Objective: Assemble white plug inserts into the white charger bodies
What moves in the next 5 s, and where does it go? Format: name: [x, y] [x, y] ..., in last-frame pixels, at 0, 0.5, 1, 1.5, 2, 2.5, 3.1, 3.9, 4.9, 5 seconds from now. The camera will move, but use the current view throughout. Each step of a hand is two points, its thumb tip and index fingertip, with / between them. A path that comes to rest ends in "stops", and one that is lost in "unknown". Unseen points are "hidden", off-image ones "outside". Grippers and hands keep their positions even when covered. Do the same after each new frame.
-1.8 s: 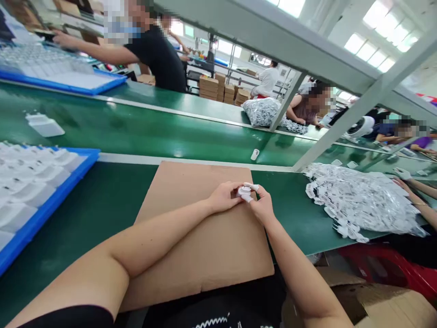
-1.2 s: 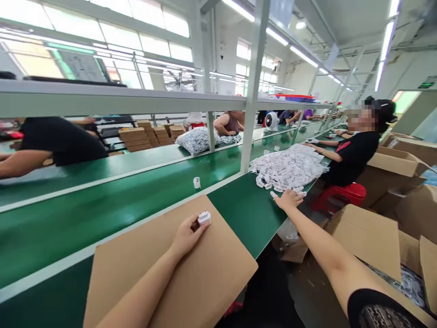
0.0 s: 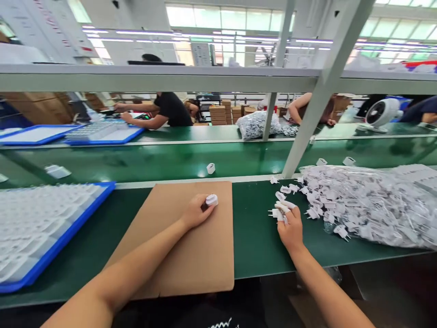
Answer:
white charger body: [212, 200] [175, 164] [141, 164] [80, 163] stops
white charger body: [211, 169] [211, 169] [211, 169] [195, 181] [197, 205] [190, 201] [184, 202] [176, 201] [195, 201] [196, 194]
handful of white plug inserts: [279, 212] [278, 211] [249, 195] [233, 197] [228, 200] [225, 210] [206, 206] [212, 204] [261, 195] [256, 193]
left hand: [212, 204]/[212, 200] [187, 169]/[185, 167] [189, 167]/[178, 159] [201, 182]/[201, 184] [213, 216]/[215, 203] [209, 212]/[211, 210] [210, 213]/[211, 210] [210, 212]/[210, 210] [210, 210]/[212, 203] [210, 202]/[211, 196]
right hand: [280, 211]/[274, 203] [277, 217]/[272, 213] [243, 193]/[250, 193] [228, 194]/[234, 193] [226, 200]/[228, 194] [221, 209]/[227, 200] [208, 207]/[202, 199] [214, 205]/[207, 208] [262, 197]/[261, 189] [257, 194]/[255, 189]

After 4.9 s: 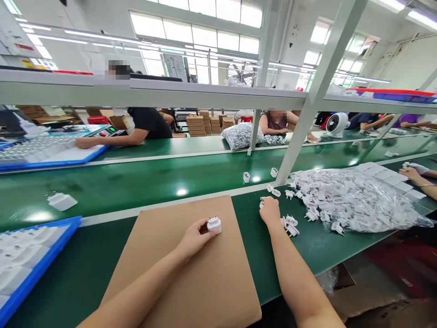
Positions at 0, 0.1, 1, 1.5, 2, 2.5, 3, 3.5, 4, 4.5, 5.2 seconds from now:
white charger body: [214, 225] [212, 217] [15, 218] stops
white charger body: [247, 177] [247, 177] [247, 177] [224, 181] [208, 223] [204, 225] [199, 226] [195, 226] [197, 225] [198, 225] [201, 227]
handful of white plug inserts: [262, 204] [258, 203] [240, 216] [240, 210] [235, 211] [226, 216] [220, 222] stops
left hand: [218, 230]/[216, 221] [216, 221]/[213, 214] [214, 183]/[213, 172] [226, 184]/[224, 181] [224, 232]/[220, 222] [223, 231]/[222, 226] [222, 230]/[220, 229] [223, 231]/[220, 229] [222, 230]/[220, 230] [222, 231]/[220, 231] [222, 234]/[218, 233]
right hand: [263, 206]/[260, 198] [259, 204]/[255, 199] [233, 217]/[236, 211] [237, 211]/[236, 208] [231, 209]/[231, 207] [224, 212]/[222, 213] [219, 222]/[214, 219] [223, 221]/[217, 220] [225, 222]/[218, 222] [226, 224]/[220, 225] [223, 226]/[218, 224]

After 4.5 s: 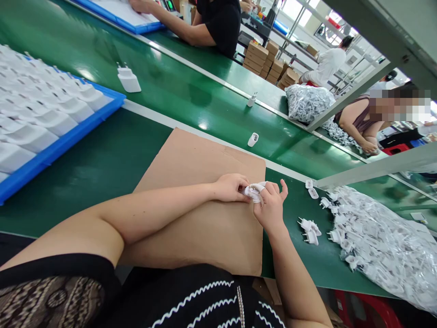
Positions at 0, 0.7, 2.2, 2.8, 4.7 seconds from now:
white charger body: [249, 191] [250, 194] [239, 131] [239, 131] hidden
white charger body: [253, 139] [253, 139] [264, 193] [257, 190] [258, 173]
handful of white plug inserts: [257, 192] [256, 193] [273, 193] [266, 188] hidden
left hand: [252, 201]/[248, 198] [250, 204]/[245, 199] [246, 187]/[250, 180] [250, 200]/[251, 191] [250, 162]/[244, 155]
right hand: [258, 197]/[251, 195] [254, 197]/[250, 192] [269, 192]/[266, 186] [263, 187]/[263, 182] [279, 189]/[279, 183]

